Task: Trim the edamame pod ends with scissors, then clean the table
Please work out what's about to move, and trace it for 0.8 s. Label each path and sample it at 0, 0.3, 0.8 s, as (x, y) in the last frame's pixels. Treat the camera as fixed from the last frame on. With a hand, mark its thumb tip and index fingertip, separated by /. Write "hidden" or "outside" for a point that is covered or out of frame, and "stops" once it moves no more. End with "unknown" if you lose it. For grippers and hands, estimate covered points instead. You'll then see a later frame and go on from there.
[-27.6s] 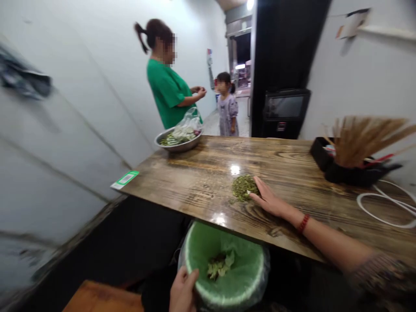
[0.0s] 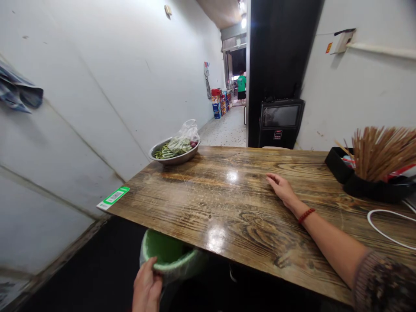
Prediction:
green plastic waste bin with clear liner: (173, 255) (169, 267) (169, 283)
left hand: (159, 254)/(154, 257) (148, 277)/(142, 280) (140, 298)/(136, 302)
right hand: (268, 178)/(266, 175) (267, 181)/(265, 176) (263, 197)/(263, 189)

